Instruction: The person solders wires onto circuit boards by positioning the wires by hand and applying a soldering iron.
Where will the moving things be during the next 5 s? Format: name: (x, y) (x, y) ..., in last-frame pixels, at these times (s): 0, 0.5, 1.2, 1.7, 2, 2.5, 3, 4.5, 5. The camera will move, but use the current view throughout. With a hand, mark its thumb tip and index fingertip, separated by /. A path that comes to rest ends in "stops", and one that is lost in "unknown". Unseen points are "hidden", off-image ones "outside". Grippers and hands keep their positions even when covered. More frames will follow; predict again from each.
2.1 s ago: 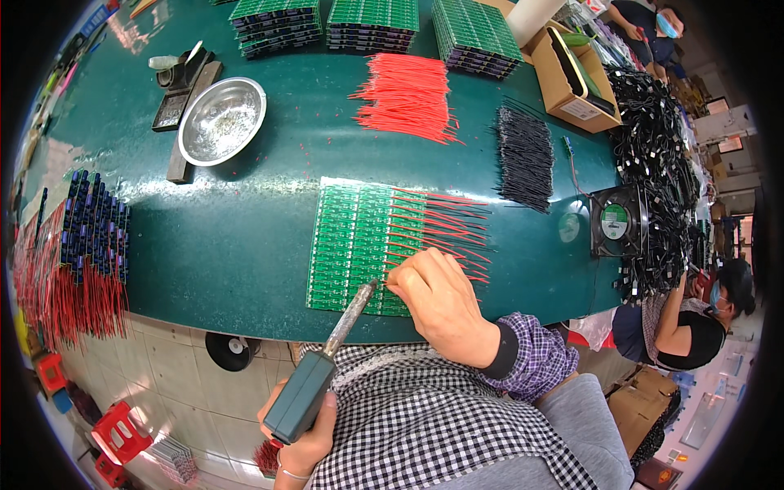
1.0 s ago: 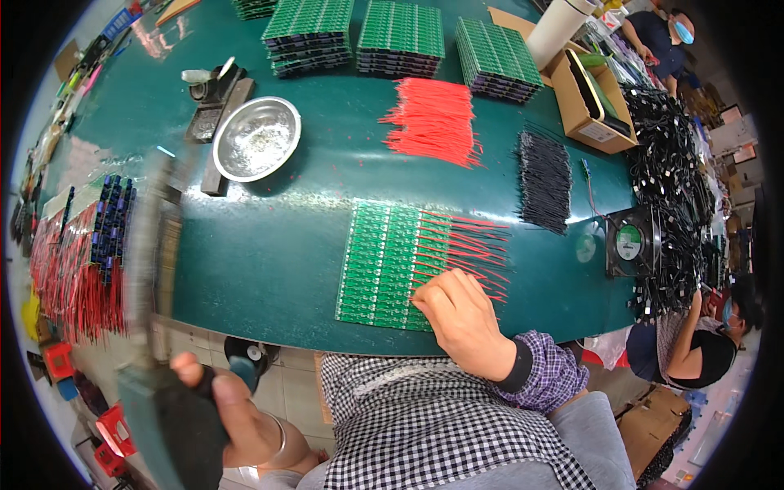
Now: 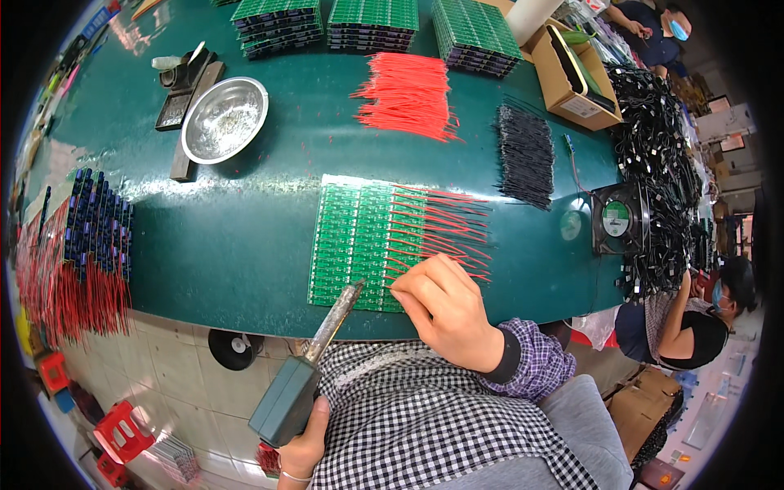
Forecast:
dark green soldering gun: (294, 387) (309, 385) (301, 392) (295, 383) (296, 376) (286, 353) (285, 350) (311, 394) (316, 391)
small bunch of red wires: hidden hidden hidden hidden hidden hidden (378, 112) (392, 297) (393, 297)
left hand: (319, 402)/(296, 380) (327, 400)/(314, 391) (325, 403)/(312, 395) (324, 395)/(303, 382) (314, 384)/(289, 367) (316, 374)/(278, 348) (312, 375)/(288, 351) (331, 407)/(316, 396) (335, 405)/(321, 396)
right hand: (398, 292)/(404, 288) (396, 291)/(399, 287) (394, 289)/(396, 285) (406, 286)/(408, 279) (420, 133)/(425, 129) (387, 123)/(388, 115) (396, 127)/(392, 112) (414, 316)/(402, 299) unknown

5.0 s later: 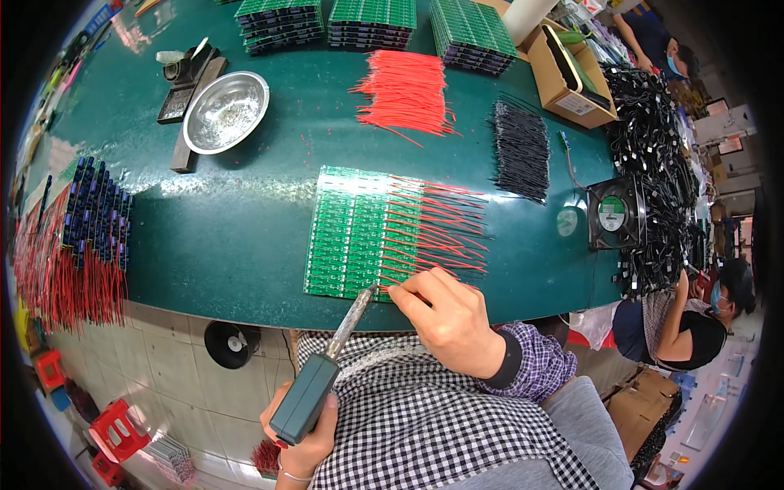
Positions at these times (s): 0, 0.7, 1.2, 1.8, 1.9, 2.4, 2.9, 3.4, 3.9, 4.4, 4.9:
dark green soldering gun: (311, 385) (304, 391) (304, 392) (311, 391) (311, 390) (278, 375) (165, 195) (210, 268) (244, 263) (248, 267) (251, 263)
left hand: (330, 399)/(316, 390) (325, 403)/(312, 393) (325, 404)/(312, 393) (327, 405)/(316, 397) (327, 405)/(315, 399) (307, 385)/(285, 376) (194, 211)/(183, 214) (248, 284)/(219, 269) (284, 288)/(243, 261) (288, 284)/(267, 282) (290, 279)/(271, 279)

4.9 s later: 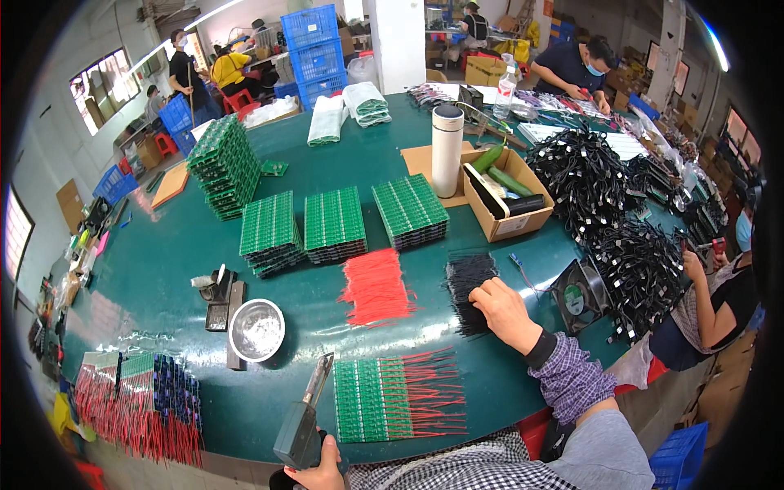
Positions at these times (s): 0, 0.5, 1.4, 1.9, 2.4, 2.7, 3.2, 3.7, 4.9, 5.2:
dark green soldering gun: (299, 426) (300, 426) (292, 434) (321, 438) (341, 434) (343, 434) (337, 446) stops
small bunch of black wires: (472, 301) (470, 303) (414, 316) (389, 364) (396, 364) (397, 364) (398, 365) (398, 370) stops
left hand: (328, 433)/(315, 435) (331, 435)/(317, 433) (323, 444)/(297, 430) (345, 451)/(325, 437) (356, 445)/(345, 441) (357, 446)/(348, 442) (357, 456)/(339, 444) (354, 454)/(341, 446) (354, 458)/(340, 451) (355, 458)/(344, 451)
right hand: (477, 304)/(476, 300) (483, 308)/(476, 303) (434, 336)/(426, 330) (403, 372)/(390, 362) (404, 375)/(391, 361) (404, 376)/(392, 362) (405, 377)/(393, 363) (404, 383)/(393, 368) stops

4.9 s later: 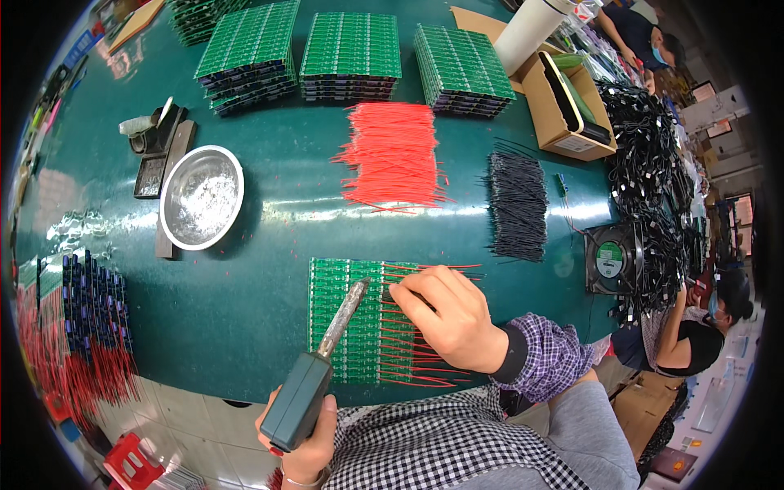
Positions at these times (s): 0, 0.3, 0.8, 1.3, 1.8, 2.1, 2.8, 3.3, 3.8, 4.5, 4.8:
dark green soldering gun: (303, 386) (309, 384) (314, 384) (302, 391) (308, 392) (314, 390) (303, 397) (309, 397) (310, 402) stops
small bunch of black wires: (407, 290) (405, 292) (405, 293) (406, 296) (406, 303) (405, 303) (406, 307) (405, 311) (405, 312) (405, 319) (405, 320)
left hand: (327, 399)/(309, 388) (328, 400)/(314, 390) (330, 402)/(319, 393) (326, 405)/(309, 393) (327, 408)/(312, 397) (330, 407)/(317, 400) (328, 411)/(308, 398) (328, 414)/(315, 404) stops
right hand: (410, 308)/(402, 288) (407, 309)/(399, 288) (407, 310)/(395, 286) (409, 312)/(398, 289) (407, 319)/(396, 299) (405, 319)/(395, 298) (407, 324)/(397, 303) (406, 327)/(395, 306) (405, 327)/(395, 304) (406, 334)/(396, 316) (406, 334)/(396, 316)

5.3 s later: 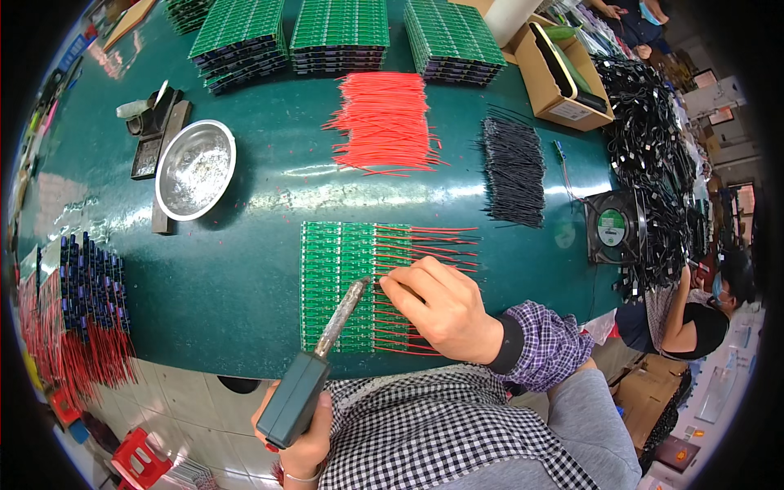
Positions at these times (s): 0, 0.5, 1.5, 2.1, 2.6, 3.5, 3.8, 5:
dark green soldering gun: (299, 385) (297, 387) (302, 389) (297, 392) (304, 393) (141, 445) (186, 361) (226, 393)
small bunch of black wires: (401, 287) (401, 292) (401, 293) (402, 300) (401, 302) (402, 301) (403, 302) hidden
left hand: (325, 397)/(305, 384) (320, 398)/(304, 386) (324, 401)/(309, 390) (321, 403)/(304, 393) (324, 407)/(310, 396) (188, 414)/(150, 393) (225, 364)/(192, 347) (267, 410)/(238, 398)
right hand: (401, 301)/(389, 279) (402, 309)/(392, 287) (401, 307)/(390, 287) (402, 314)/(390, 297) (400, 316)/(390, 298) (404, 314)/(391, 297) (407, 315)/(392, 299) (385, 331)/(384, 316)

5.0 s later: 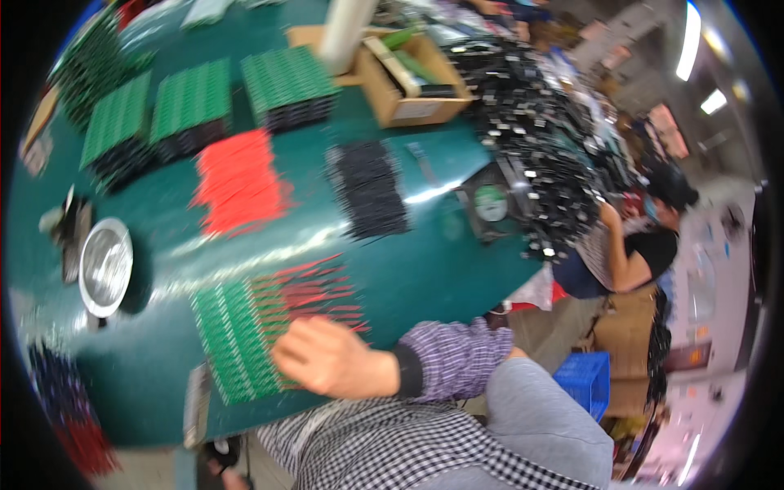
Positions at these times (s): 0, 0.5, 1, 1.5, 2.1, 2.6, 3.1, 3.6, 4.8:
dark green soldering gun: (189, 456) outside hidden (253, 450) (250, 462) (255, 462) (260, 458) (259, 462) (268, 462)
small bunch of black wires: hidden hidden (309, 341) (302, 347) (302, 347) (302, 351) (304, 355) stops

